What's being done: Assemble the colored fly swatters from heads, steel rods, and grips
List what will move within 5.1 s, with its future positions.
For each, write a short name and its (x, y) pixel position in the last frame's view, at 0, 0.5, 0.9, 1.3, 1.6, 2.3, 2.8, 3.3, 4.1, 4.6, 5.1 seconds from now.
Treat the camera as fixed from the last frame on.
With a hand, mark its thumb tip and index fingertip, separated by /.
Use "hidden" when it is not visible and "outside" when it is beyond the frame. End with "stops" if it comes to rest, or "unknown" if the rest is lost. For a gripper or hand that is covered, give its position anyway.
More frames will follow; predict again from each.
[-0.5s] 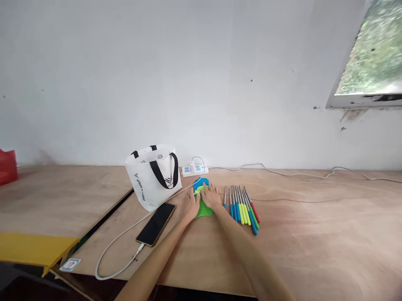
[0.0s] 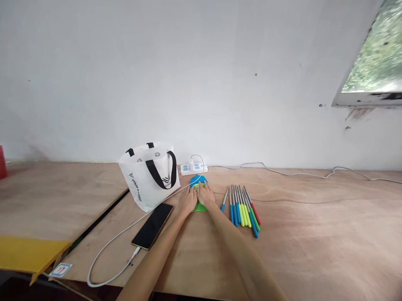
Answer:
red, green and blue grips: (254, 221) (254, 221) (254, 227) (245, 227) (240, 224) (243, 218) (243, 213) (240, 208) (255, 241) (273, 237) (260, 206)
bunch of yellow grips: (245, 215) (245, 215) (245, 218) (237, 219) (234, 220) (236, 219) stops
bunch of blue grips: (234, 214) (234, 214) (234, 216) (229, 213) hidden hidden hidden hidden (235, 233) stops
small bunch of steel rods: (246, 196) (246, 196) (245, 193) (234, 191) (234, 191) (235, 194) (235, 194) (236, 194) (236, 199) (216, 193) (239, 203)
medium bunch of steel rods: (239, 195) (239, 195) (239, 193) (229, 190) stops
large bunch of steel rods: (232, 195) (232, 195) (233, 195) (224, 193) (222, 193) (223, 196) stops
left hand: (195, 190)/(195, 186) (195, 188)/(194, 184) (230, 212)/(228, 199) (236, 219)/(234, 205) (243, 231)/(238, 206) (244, 224)/(242, 208) (244, 223)/(238, 205) (242, 221)/(237, 207) (239, 187)/(241, 187) (210, 172)/(213, 176) unknown
right hand: (196, 188)/(196, 183) (216, 186)/(214, 179) (244, 205)/(241, 197) (233, 201)/(228, 197) (232, 198)/(230, 193) (243, 208)/(237, 202) (240, 207)/(239, 200) (234, 206)/(238, 202) (239, 213)/(238, 221) (256, 221)/(254, 232) (255, 201)/(258, 194)

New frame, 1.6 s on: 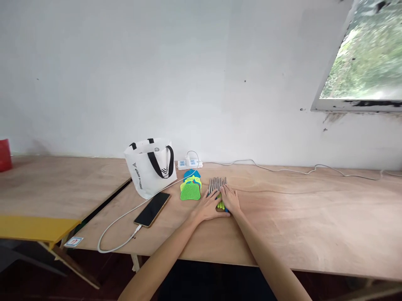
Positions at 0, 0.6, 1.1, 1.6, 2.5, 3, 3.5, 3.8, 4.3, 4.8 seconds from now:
red, green and blue grips: (226, 207) (228, 202) (229, 198) (227, 196) (230, 208) (246, 209) (244, 193) (243, 193) hidden hidden
small bunch of steel rods: (224, 183) (224, 185) (224, 184) (225, 184) (220, 182) (205, 178) (225, 189) (235, 194) (231, 193) (231, 193)
left hand: (229, 215)/(227, 196) (231, 209)/(230, 197) (231, 209)/(227, 194) (229, 207)/(226, 196) (227, 178)/(230, 179) (203, 166)/(205, 168) unknown
right hand: (222, 189)/(222, 186) (231, 197)/(226, 192) (228, 197)/(229, 192) (224, 197)/(228, 194) (225, 197)/(225, 205) (239, 204)/(237, 214) (242, 192)/(245, 187) (241, 194)/(241, 189) (240, 190)/(240, 186) (233, 195)/(229, 191)

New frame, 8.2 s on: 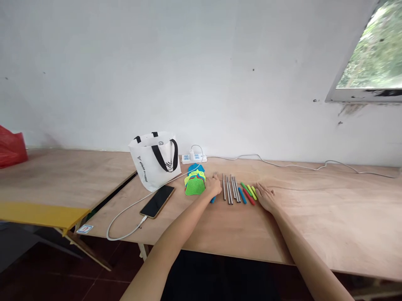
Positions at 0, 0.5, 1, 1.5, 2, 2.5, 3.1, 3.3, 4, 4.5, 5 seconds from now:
bunch of blue grips: (214, 197) (212, 189) (214, 191) (214, 191) (217, 202) (212, 209) (217, 219) (216, 221) (235, 228) (231, 265) (276, 193)
large bunch of steel rods: (216, 177) (211, 169) (217, 171) (202, 167) (207, 170) (206, 186) (208, 187) (208, 187) (234, 190) (203, 170) (211, 183)
left hand: (220, 190)/(215, 176) (217, 175)/(217, 173) (221, 184)/(221, 181) (215, 180)/(218, 179) (219, 179)/(222, 179) (222, 188)/(227, 183) (215, 178)/(218, 180) (213, 174)/(213, 183) (236, 175)/(239, 181) (205, 150)/(204, 161) (218, 165)/(215, 176)
right hand: (256, 189)/(254, 184) (258, 184)/(254, 181) (232, 186)/(230, 176) (214, 191)/(209, 193) (214, 202)/(214, 209) (210, 211)/(207, 210) (212, 210)/(207, 216) (211, 207)/(206, 215) (228, 207)/(224, 217) (226, 245)/(216, 265) (271, 185)/(270, 194)

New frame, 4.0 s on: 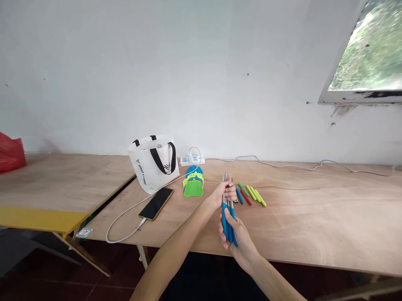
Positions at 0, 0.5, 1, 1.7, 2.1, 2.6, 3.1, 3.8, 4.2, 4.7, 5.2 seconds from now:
red, green and blue grips: (244, 195) (244, 195) (244, 195) (244, 195) (244, 195) (244, 195) (240, 188) (241, 191) (245, 194) stops
bunch of yellow grips: (256, 195) (256, 195) (256, 195) (256, 195) (256, 195) (256, 195) (259, 198) (263, 203) (256, 195) stops
bunch of blue grips: (229, 225) (226, 260) (273, 192) (270, 195) (270, 195) (265, 195) (269, 195) stops
small bunch of steel rods: (233, 189) (233, 189) (233, 189) (233, 189) (233, 189) (233, 189) (233, 189) (232, 188) (230, 186) (219, 183) (221, 187)
medium bunch of steel rods: (226, 189) (226, 189) (226, 189) (226, 189) (226, 189) (226, 189) (227, 188) (227, 187) (225, 186) (214, 183) (216, 186)
large bunch of steel rods: (227, 189) (197, 172) (210, 185) (217, 191) (221, 190) (221, 187) (221, 186) (221, 185) (220, 184) (208, 182) (210, 184)
left hand: (234, 175)/(236, 181) (202, 152)/(201, 163) (216, 166)/(213, 177) (219, 178)/(215, 175) (227, 190)/(225, 184) (233, 194)/(231, 186) (240, 204)/(238, 193) (240, 204)/(236, 190) (231, 205)/(227, 186) (223, 203)/(222, 184) (228, 201)/(227, 191)
right hand: (225, 206)/(222, 217) (223, 243)/(215, 264) (268, 185)/(267, 194) (270, 188)/(271, 188) (270, 191)/(270, 187) (258, 185)/(254, 182) (242, 191)/(244, 192) (240, 189)/(238, 190) (226, 189)/(225, 184) (217, 184)/(215, 180) (268, 184)/(263, 183)

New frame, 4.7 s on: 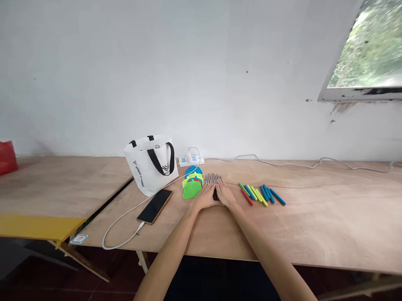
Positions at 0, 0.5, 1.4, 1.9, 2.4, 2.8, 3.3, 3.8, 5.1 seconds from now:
red, green and blue grips: (246, 194) (246, 194) (235, 192) (232, 191) (229, 188) stops
bunch of yellow grips: (257, 195) (257, 195) (237, 191) (236, 192) (232, 190) (237, 193) stops
bunch of blue grips: (271, 195) (270, 194) (240, 195) (239, 191) (240, 191) (241, 191) hidden hidden (245, 193)
left hand: (223, 203)/(222, 185) (229, 202)/(227, 192) (240, 203)/(241, 188) (233, 196)/(233, 187) (235, 199)/(234, 190) (242, 200)/(238, 192) (241, 199)/(237, 191) (223, 217)/(220, 221) (218, 219)/(214, 226)
right hand: (217, 185)/(215, 181) (269, 184)/(263, 182) (240, 187)/(238, 183) (240, 186)/(239, 183) (234, 188)/(233, 184) (240, 183)/(238, 180) (236, 187)/(232, 186) (233, 191)/(232, 182) (228, 223)/(224, 214)

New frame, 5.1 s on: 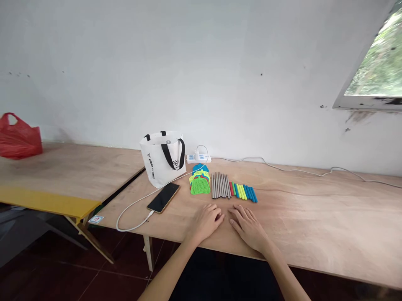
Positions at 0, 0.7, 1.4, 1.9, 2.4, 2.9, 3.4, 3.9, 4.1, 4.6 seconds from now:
green swatter head: (200, 186) (200, 186) (200, 186) (202, 188) (197, 203) (192, 218) (194, 213) (193, 208) (193, 208) (184, 206)
red swatter head: hidden hidden hidden hidden (197, 195) (199, 209) (203, 206) (202, 203) (201, 204) (198, 200)
small bunch of steel rods: (227, 186) (227, 186) (227, 186) (227, 186) (227, 186) (230, 186) (231, 196) (247, 231) (245, 226) (222, 214)
left hand: (223, 215)/(218, 222) (222, 215)/(218, 221) (223, 216)/(218, 222) (209, 192)/(209, 182) (207, 210)/(206, 198) (198, 230)/(203, 208) (193, 221)/(204, 202) (193, 216)/(203, 199) (190, 216)/(200, 197) (222, 217)/(223, 214)
right hand: (231, 220)/(228, 212) (231, 217)/(228, 209) (231, 218)/(228, 210) (231, 217)/(228, 209) (231, 217)/(228, 209) (231, 205)/(229, 203) (232, 216)/(226, 208) (249, 249)/(245, 235) (255, 238)/(247, 231) (232, 205)/(226, 206)

